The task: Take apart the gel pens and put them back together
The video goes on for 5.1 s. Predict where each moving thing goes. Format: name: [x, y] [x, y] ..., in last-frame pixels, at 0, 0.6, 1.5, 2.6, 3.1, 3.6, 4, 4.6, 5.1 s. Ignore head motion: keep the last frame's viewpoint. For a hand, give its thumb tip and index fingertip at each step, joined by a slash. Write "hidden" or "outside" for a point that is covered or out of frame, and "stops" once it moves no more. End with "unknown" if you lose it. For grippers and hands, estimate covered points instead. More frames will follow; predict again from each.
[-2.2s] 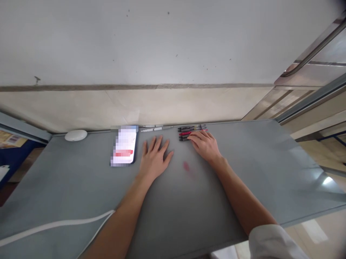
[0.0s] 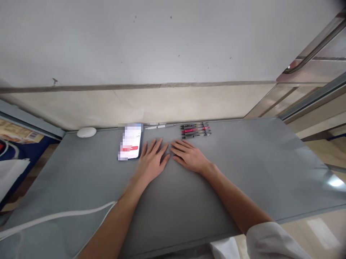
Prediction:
white pen barrel: [155, 127] [157, 130] [160, 134] [174, 155] [175, 159] [176, 162] [175, 158] stops
gray pen grip section with tip: [171, 125] [171, 125] [170, 126] [186, 139] stops
left hand: [168, 156]/[168, 144] [163, 129]/[166, 125] [163, 132]/[167, 129] [180, 153]/[181, 154] [180, 154]/[182, 154] [181, 157]/[183, 159] [181, 155]/[181, 152] [181, 155]/[182, 150] [180, 156]/[183, 154]
right hand: [175, 158]/[169, 150] [176, 157]/[171, 149] [178, 153]/[172, 147] [188, 135]/[191, 135] [187, 139]/[190, 138] stops

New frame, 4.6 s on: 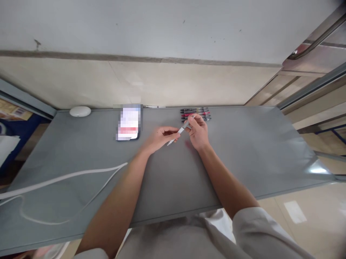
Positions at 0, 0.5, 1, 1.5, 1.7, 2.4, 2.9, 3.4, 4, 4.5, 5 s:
white pen barrel: [175, 137] [175, 138] [176, 139] [174, 140] [174, 140] [176, 140] [175, 140] [174, 140] [173, 139] [174, 142] [170, 143]
left hand: [180, 135]/[181, 132] [180, 137]/[182, 136] [179, 137]/[182, 137] [179, 138]/[181, 137] [179, 137]/[182, 140] [179, 138]/[182, 138] [179, 138]/[181, 141] [179, 139]/[180, 140] [178, 136]/[180, 139] [180, 137]/[180, 140] [175, 135]/[179, 132]
right hand: [190, 119]/[192, 119] [189, 120]/[191, 119] [189, 119]/[189, 118] [188, 120]/[191, 119] [189, 120]/[190, 118] [190, 120]/[192, 118] [189, 120]/[190, 119] [188, 122]/[189, 120] [188, 121]/[189, 118] [187, 121]/[188, 117] [188, 114]/[190, 112]

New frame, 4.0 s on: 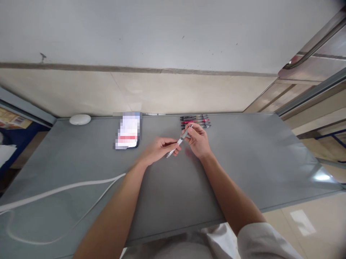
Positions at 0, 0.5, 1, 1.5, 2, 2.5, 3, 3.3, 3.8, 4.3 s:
white pen barrel: [174, 148] [174, 151] [170, 152] [166, 147] [163, 144] [164, 142] [176, 141] [179, 145] [176, 150] [168, 139]
gray pen grip section with tip: [187, 132] [185, 134] [186, 128] [185, 117] [180, 121] [176, 126] stops
black ink refill: hidden hidden [178, 140] [171, 131] [166, 128] [168, 127] [186, 133] [188, 138] [191, 136] [194, 143]
left hand: [179, 145]/[181, 147] [180, 146]/[181, 149] [176, 144]/[179, 140] [169, 139]/[172, 136] [165, 135]/[167, 132] [167, 134]/[169, 131] [182, 141]/[182, 138] [184, 146]/[184, 141] [182, 148]/[183, 150] [168, 136]/[169, 130]
right hand: [189, 129]/[190, 127] [187, 130]/[188, 126] [189, 123]/[190, 121] [183, 116]/[185, 114] [176, 131]/[171, 131] [177, 132]/[174, 130] [192, 130]/[193, 127] [191, 136]/[193, 132] [202, 127]/[204, 125] [197, 132]/[198, 130]

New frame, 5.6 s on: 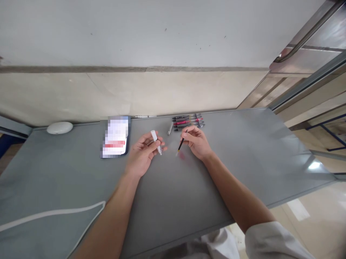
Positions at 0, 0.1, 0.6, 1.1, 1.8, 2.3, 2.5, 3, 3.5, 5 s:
black ink refill: [181, 144] [181, 144] [182, 145] [181, 142] [181, 142] [181, 141] [182, 142] [180, 142] [179, 141] [172, 130]
left hand: [160, 143]/[157, 135] [159, 142]/[157, 135] [156, 140]/[156, 133] [160, 142]/[158, 134] [161, 142]/[156, 132] [160, 141]/[155, 131] [159, 141]/[156, 131] [159, 142]/[156, 131] [161, 141]/[158, 131] [167, 141]/[170, 144]
right hand: [183, 135]/[187, 134] [183, 134]/[186, 133] [184, 132]/[182, 129] [184, 132]/[184, 130] [184, 131]/[185, 129] [185, 130]/[184, 129] [186, 130]/[184, 129] [184, 131]/[184, 130] [180, 132]/[181, 130] [176, 125]/[179, 124]

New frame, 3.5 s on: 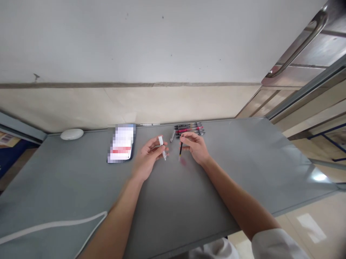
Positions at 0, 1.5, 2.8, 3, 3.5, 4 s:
white pen barrel: [163, 147] [167, 146] [154, 147] [154, 147] [155, 148] [160, 153]
gray pen grip section with tip: [172, 137] [172, 137] [170, 138] [169, 138] [175, 131] [180, 139]
black ink refill: [181, 147] [175, 137] [156, 131] [155, 131] [155, 131] [161, 136]
left hand: [165, 147]/[162, 138] [171, 148]/[173, 150] [157, 144]/[160, 140] [156, 143]/[158, 140] [156, 145]/[157, 137] [162, 147]/[164, 139]
right hand: [182, 139]/[184, 137] [179, 132]/[182, 132] [173, 138]/[170, 143] [172, 137]/[170, 143] [172, 135]/[171, 130] [182, 137]/[183, 132]

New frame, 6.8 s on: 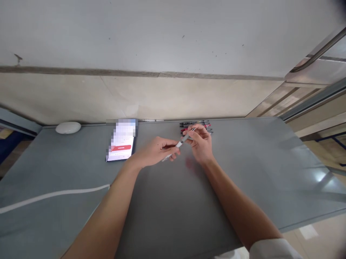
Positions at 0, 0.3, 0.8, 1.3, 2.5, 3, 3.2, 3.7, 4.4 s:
gray pen grip section with tip: [187, 136] [190, 140] [188, 137] [192, 139] [189, 135] [192, 140] [192, 138] [191, 138] [191, 134]
left hand: [180, 149]/[179, 156] [182, 153]/[182, 161] [180, 148]/[182, 151] [182, 151]/[181, 161] [181, 146]/[182, 149] [183, 151]/[182, 161] [183, 149]/[182, 153] [182, 148]/[182, 158] [183, 146]/[185, 145]

